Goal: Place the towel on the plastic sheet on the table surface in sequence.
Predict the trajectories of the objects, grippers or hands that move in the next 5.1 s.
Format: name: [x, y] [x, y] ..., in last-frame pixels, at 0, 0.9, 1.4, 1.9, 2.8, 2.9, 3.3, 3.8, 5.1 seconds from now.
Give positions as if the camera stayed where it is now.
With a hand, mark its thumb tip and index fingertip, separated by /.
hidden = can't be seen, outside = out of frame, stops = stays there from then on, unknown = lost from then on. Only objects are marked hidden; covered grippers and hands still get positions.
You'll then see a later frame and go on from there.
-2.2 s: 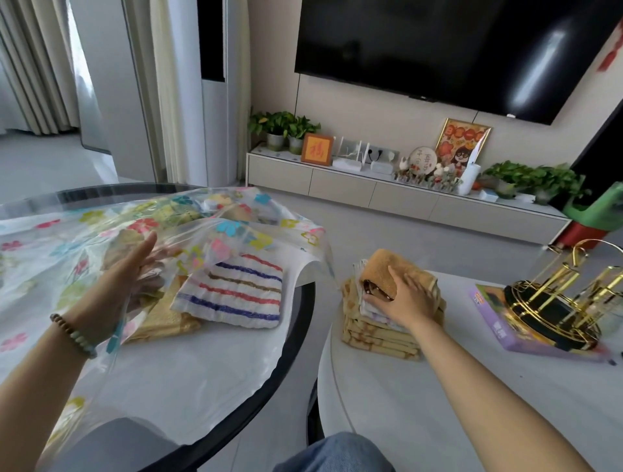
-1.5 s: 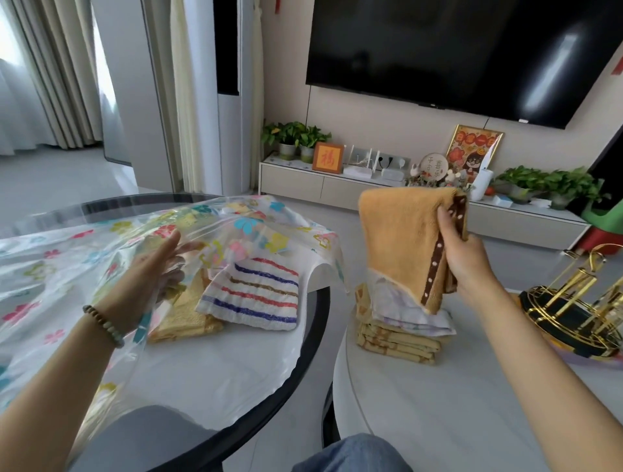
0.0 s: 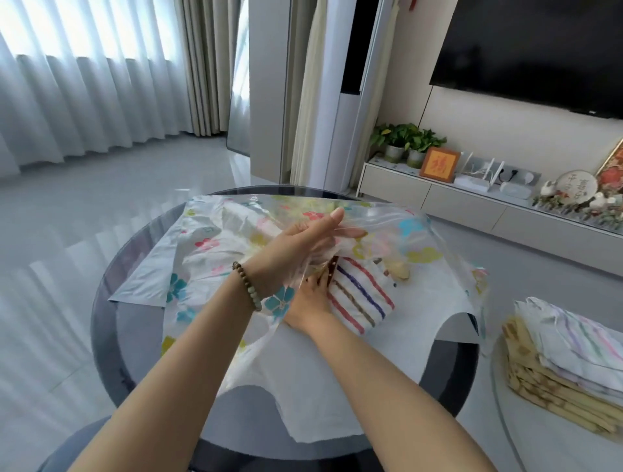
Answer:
clear floral plastic storage bag: [321, 282] [295, 281] [300, 268] [300, 267] [329, 266] [327, 266] [326, 271] [330, 264] [315, 267]
orange towel with dotted brown trim: [326, 270] [342, 310] hidden hidden hidden hidden hidden hidden hidden
white towel with pastel stripes: [576, 348] [576, 348] [577, 347] [578, 336] [341, 299] [341, 302] [337, 305] [339, 295] [339, 314]
yellow towel with orange lettering: [555, 380] [555, 380] [555, 380] [555, 380] [555, 380] [555, 380] [555, 380] [555, 380] [615, 354]
left hand: [341, 219]/[366, 241] [373, 247]/[380, 259] [397, 247]/[401, 256] [404, 246]/[404, 255] [360, 197]/[367, 218] [354, 200]/[365, 221] [353, 209]/[367, 229] [359, 214]/[373, 232] [620, 366]/[581, 314]
right hand: [269, 294]/[280, 271] [577, 341]/[575, 348] [604, 331]/[618, 359] [597, 322]/[607, 327] [362, 285]/[359, 258] [358, 293]/[365, 263] [307, 343]/[295, 310] [321, 320]/[309, 294] [611, 342]/[599, 343]

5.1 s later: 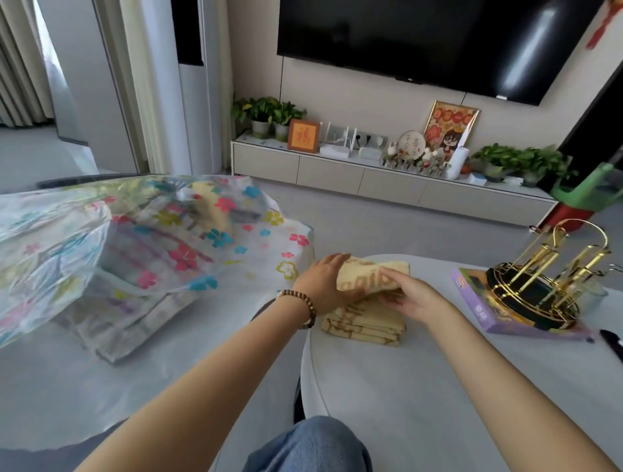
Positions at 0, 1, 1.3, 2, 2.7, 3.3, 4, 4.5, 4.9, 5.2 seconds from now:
clear floral plastic storage bag: [136, 263] [136, 263] [144, 259] [156, 257] [123, 265] [123, 265] [123, 265] [131, 265] [141, 263] [129, 259]
yellow towel with orange lettering: [370, 279] [170, 315] [163, 396] [191, 257] [210, 263] [210, 263] [210, 263] [210, 263] [210, 263] hidden
yellow towel with orange lettering: [365, 316] [365, 316] [365, 316] [365, 316] [365, 316] [365, 294] [346, 257] [198, 367] [117, 349] [130, 281]
left hand: [367, 289]/[350, 252] [52, 246]/[87, 209] [59, 295]/[73, 268] outside/[24, 230] [193, 277]/[196, 246] [312, 284]/[306, 264] [210, 281]/[207, 233] [105, 270]/[110, 267] [81, 223]/[93, 237] [48, 188]/[62, 209]
right hand: [375, 269]/[376, 272] [206, 266]/[184, 272] [181, 353]/[175, 351] [198, 244]/[190, 246] [284, 334]/[279, 314] [384, 290]/[385, 295] [363, 233]/[354, 239] [232, 302]/[215, 292] [156, 292]/[140, 286] [152, 238]/[145, 242]

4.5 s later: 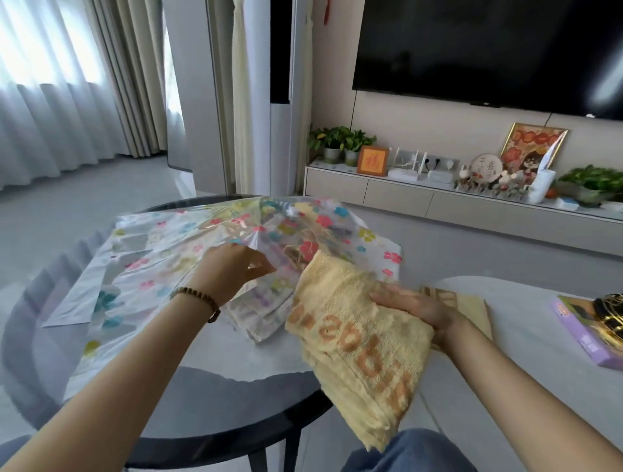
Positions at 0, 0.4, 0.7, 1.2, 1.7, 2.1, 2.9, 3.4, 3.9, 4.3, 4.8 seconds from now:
clear floral plastic storage bag: [248, 268] [258, 267] [255, 262] [255, 263] [245, 265] [245, 265] [245, 265] [245, 265] [249, 266] [240, 255] [243, 266]
yellow towel with orange lettering: [358, 341] [292, 323] [289, 275] [312, 273] stops
yellow towel with orange lettered band: [465, 311] [465, 311] [465, 311] [465, 311] [465, 311] [457, 321] [453, 259] [305, 338] [268, 391] [191, 307] [192, 321]
left hand: [272, 265]/[270, 264] [261, 229]/[264, 240] [250, 204]/[256, 218] [273, 238]/[268, 245] [342, 273]/[329, 250] [425, 294]/[408, 270] [429, 250]/[419, 261] [266, 299]/[250, 288] [197, 303]/[191, 318] [128, 255]/[143, 268] [145, 262]/[161, 277]
right hand: [372, 296]/[352, 288] [306, 284]/[293, 280] [299, 243]/[287, 247] [328, 271]/[343, 257] [397, 321]/[383, 303] [470, 313]/[472, 317] [477, 247]/[456, 244] [323, 311]/[305, 318] [277, 352]/[269, 354] [209, 264]/[196, 264] [213, 345]/[198, 324]

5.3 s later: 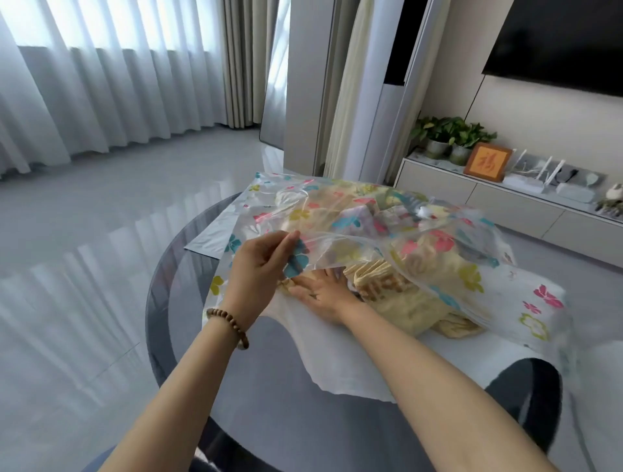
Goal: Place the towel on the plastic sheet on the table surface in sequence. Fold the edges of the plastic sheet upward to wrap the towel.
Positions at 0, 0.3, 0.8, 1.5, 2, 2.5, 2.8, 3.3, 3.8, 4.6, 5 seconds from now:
clear floral plastic storage bag: [375, 253] [364, 248] [349, 257] [335, 257] [327, 259] [333, 264] [340, 266] [353, 272] [356, 273] [355, 277] [359, 278]
yellow towel with orange lettered band: [297, 277] [287, 263] [273, 257] stops
left hand: [294, 232]/[306, 251] [285, 217]/[295, 233] [369, 277]/[346, 258] [510, 347]/[511, 306] [401, 371]/[433, 365] outside [591, 457]/outside [589, 471]/outside outside [567, 439]/outside [561, 431]/outside
right hand: [290, 288]/[286, 272] [277, 281]/[273, 263] [447, 381]/[451, 389] [583, 366]/[564, 367] [550, 396]/[545, 401] [592, 428]/[573, 427] [601, 440]/[562, 444] [602, 456]/outside [600, 447]/[578, 451] outside/[617, 467] [580, 445]/[568, 465]

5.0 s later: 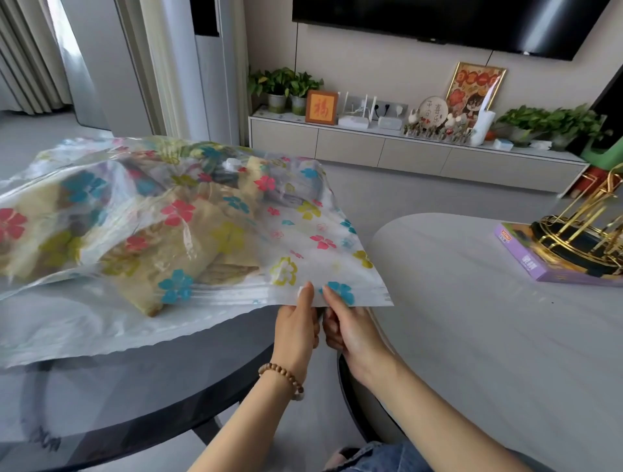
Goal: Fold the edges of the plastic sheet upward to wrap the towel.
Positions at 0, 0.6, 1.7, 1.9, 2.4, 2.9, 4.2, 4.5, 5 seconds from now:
clear floral plastic storage bag: [151, 226] [126, 225] [126, 238] [124, 237] [129, 233] [138, 232] [141, 234] [125, 234] [109, 229]
small white bag slider clip: [305, 293] [248, 300] [245, 321] [247, 314] [211, 308] [156, 306] outside outside outside
left hand: [311, 283]/[309, 318] [256, 288]/[249, 330] [245, 313]/[256, 374] [258, 302]/[254, 343] [220, 300]/[213, 331] [167, 292]/[160, 330] outside outside outside
right hand: [323, 288]/[319, 306] [280, 291]/[280, 317] [266, 303]/[263, 322] [266, 299]/[260, 306] [279, 292]/[293, 323] [181, 295]/[185, 319] [127, 298]/[132, 318] outside outside

